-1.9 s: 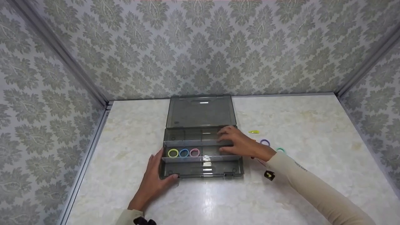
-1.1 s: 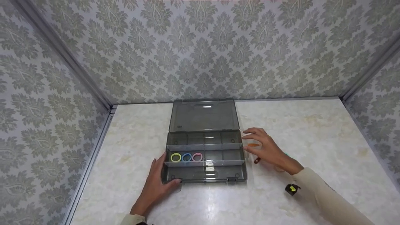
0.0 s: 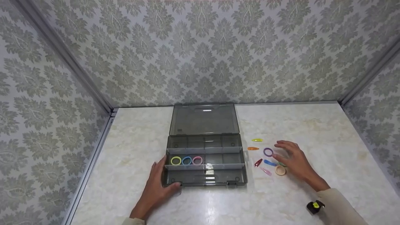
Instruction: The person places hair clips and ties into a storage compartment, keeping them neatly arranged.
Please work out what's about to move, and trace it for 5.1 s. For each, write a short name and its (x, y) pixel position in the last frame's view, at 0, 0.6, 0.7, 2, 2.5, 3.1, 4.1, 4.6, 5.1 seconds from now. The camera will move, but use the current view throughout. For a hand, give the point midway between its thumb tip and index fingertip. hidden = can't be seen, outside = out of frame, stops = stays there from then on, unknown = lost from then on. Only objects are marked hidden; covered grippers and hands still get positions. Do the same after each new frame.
purple hair tie: (268, 152) (268, 152) (268, 152) (267, 148) (254, 144) (239, 142) (216, 151) (212, 157) (209, 159)
right hand: (269, 149) (265, 151) (265, 151) (263, 147) (251, 145) (236, 143) (214, 150) (210, 155) (206, 157)

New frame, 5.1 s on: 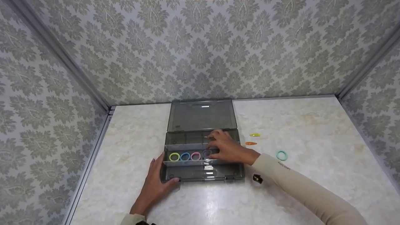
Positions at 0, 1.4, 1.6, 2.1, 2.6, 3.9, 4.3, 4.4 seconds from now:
right hand: (204, 153) (201, 154) (201, 154) (210, 151) (222, 147) (266, 150) (271, 154) (272, 155)

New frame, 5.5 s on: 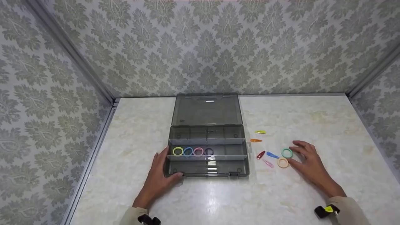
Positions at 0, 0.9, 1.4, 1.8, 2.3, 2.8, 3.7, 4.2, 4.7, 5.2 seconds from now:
mint green hair tie: (287, 153) (283, 146) (267, 140) (256, 139) (241, 141) (232, 145) (222, 149) (220, 150) stops
right hand: (284, 153) (279, 145) (264, 140) (252, 139) (238, 141) (229, 144) (219, 149) (217, 149) (216, 149) (228, 145)

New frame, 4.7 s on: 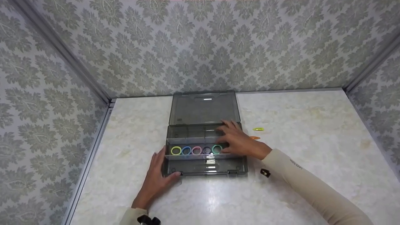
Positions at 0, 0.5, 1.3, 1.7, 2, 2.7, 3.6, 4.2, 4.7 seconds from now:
peach hair tie: (281, 160) (281, 160) (281, 160) (281, 160) (281, 160) (282, 159) (282, 153) (263, 145) (248, 142)
right hand: (214, 147) (226, 143) (264, 144) (273, 151) (274, 152) (275, 157) (276, 152) (258, 144) (243, 142)

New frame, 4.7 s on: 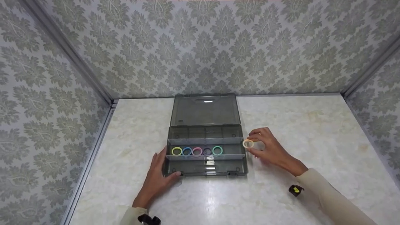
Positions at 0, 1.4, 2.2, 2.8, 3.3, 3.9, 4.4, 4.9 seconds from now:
peach hair tie: (248, 144) (229, 148) stops
right hand: (243, 144) (225, 148) (222, 149) (234, 139) (255, 138) (270, 148) (270, 154) (271, 154)

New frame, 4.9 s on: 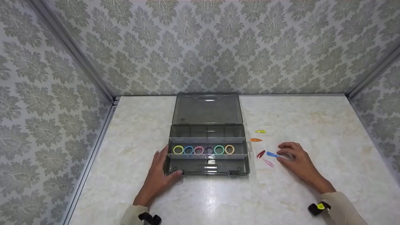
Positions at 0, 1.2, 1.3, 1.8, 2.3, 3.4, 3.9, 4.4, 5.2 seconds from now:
blue hair clip: (273, 154) (272, 153) (272, 153) (268, 146) (253, 140) (218, 146) (199, 154) (184, 162) (178, 168)
right hand: (273, 155) (273, 154) (273, 153) (269, 147) (254, 141) (218, 147) (200, 154) (186, 160) (178, 166)

